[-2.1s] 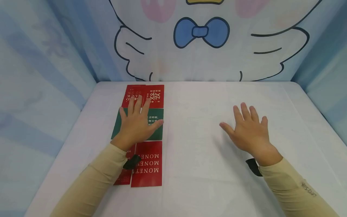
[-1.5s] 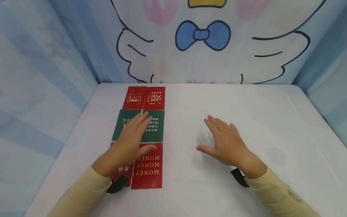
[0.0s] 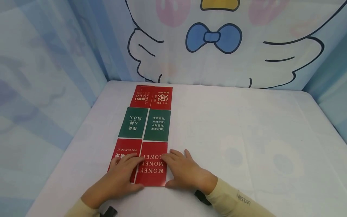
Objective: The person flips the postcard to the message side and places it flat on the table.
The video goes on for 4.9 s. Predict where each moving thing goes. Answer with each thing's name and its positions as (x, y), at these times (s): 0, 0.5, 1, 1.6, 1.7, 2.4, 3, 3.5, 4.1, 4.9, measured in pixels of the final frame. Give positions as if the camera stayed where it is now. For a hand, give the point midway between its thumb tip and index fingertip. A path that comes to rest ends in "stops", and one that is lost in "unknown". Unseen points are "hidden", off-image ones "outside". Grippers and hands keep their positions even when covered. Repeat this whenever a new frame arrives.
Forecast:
red MONEY postcard: (153, 163) (153, 161) (154, 160) (152, 152) (152, 151) (153, 154) (153, 155) (153, 158) (153, 160) (152, 163)
red YOU CAN DO IT postcard: (126, 151) (126, 151) (126, 151) (126, 151) (126, 151) (126, 151) (126, 151) (126, 151) (131, 168) (127, 163)
left hand: (146, 173) (144, 172) (142, 162) (138, 151) (138, 150) (143, 151) (144, 154) (145, 156) (144, 155) (145, 160)
right hand: (164, 171) (164, 163) (167, 162) (170, 149) (169, 149) (166, 148) (164, 150) (164, 153) (164, 154) (163, 159)

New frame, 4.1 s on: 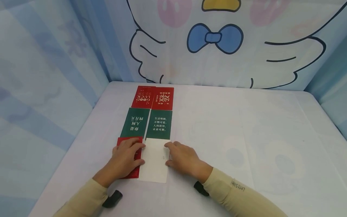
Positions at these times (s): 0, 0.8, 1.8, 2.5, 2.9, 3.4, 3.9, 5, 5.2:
green postcard with four lines of small text: (159, 125) (159, 125) (160, 125) (160, 123) (160, 122) (160, 123) (160, 116) stops
left hand: (145, 155) (146, 160) (158, 130) (159, 130) (156, 126) (155, 124) (152, 114) (156, 115) (156, 117)
right hand: (166, 154) (165, 159) (171, 130) (168, 129) (170, 127) (170, 123) (173, 116) stops

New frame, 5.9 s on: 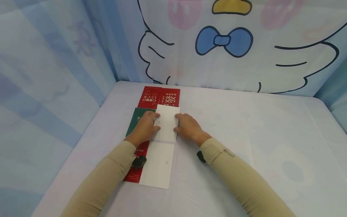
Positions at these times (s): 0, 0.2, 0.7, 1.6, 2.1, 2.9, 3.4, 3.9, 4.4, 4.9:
left hand: (161, 122) (160, 123) (159, 124) (160, 127) (163, 116) (165, 106) (166, 106) (165, 103) (161, 95) (159, 88)
right hand: (176, 122) (175, 124) (174, 125) (173, 127) (176, 117) (174, 108) (173, 108) (176, 106) (181, 94) (182, 89)

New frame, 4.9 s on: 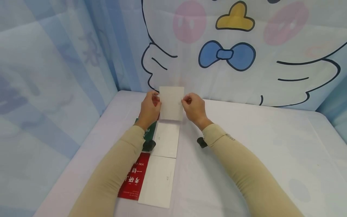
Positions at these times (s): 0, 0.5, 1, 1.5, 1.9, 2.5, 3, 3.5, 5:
red postcard with one large Chinese character: (172, 103) (173, 103) (173, 107) (172, 108) (173, 109) stops
left hand: (161, 98) (167, 103) (168, 108) (167, 109) (167, 111) (167, 113) (167, 113) (167, 110) (135, 141)
right hand: (185, 100) (182, 102) (181, 107) (181, 110) (181, 112) (181, 112) (180, 113) (180, 110) (146, 142)

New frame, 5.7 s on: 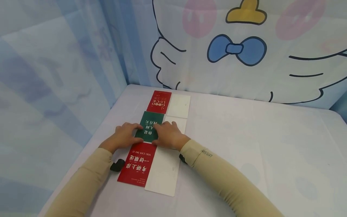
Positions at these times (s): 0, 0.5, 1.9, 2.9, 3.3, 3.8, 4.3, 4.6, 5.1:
red YOU CAN DO IT postcard: (138, 163) (138, 163) (136, 162) (135, 162) (135, 158) (129, 150) (132, 146) (134, 147) (136, 154)
left hand: (144, 134) (143, 134) (136, 160) (131, 171) (129, 164) (124, 147) (120, 139) (124, 141) (129, 147)
right hand: (154, 135) (154, 135) (148, 160) (146, 174) (145, 166) (143, 150) (146, 140) (146, 142) (148, 147)

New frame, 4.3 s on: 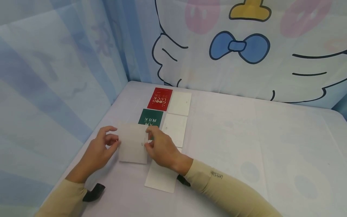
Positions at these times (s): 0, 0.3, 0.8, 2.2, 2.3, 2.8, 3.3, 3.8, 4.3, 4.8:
red YOU CAN DO IT postcard: (133, 143) (134, 145) (136, 151) (137, 159) stops
left hand: (120, 136) (125, 138) (130, 144) (132, 153) (133, 152) (145, 130) (146, 129) (144, 127) (141, 124) (137, 115)
right hand: (147, 138) (146, 140) (148, 145) (148, 151) (148, 150) (154, 131) (154, 132) (154, 129) (158, 124) (159, 114)

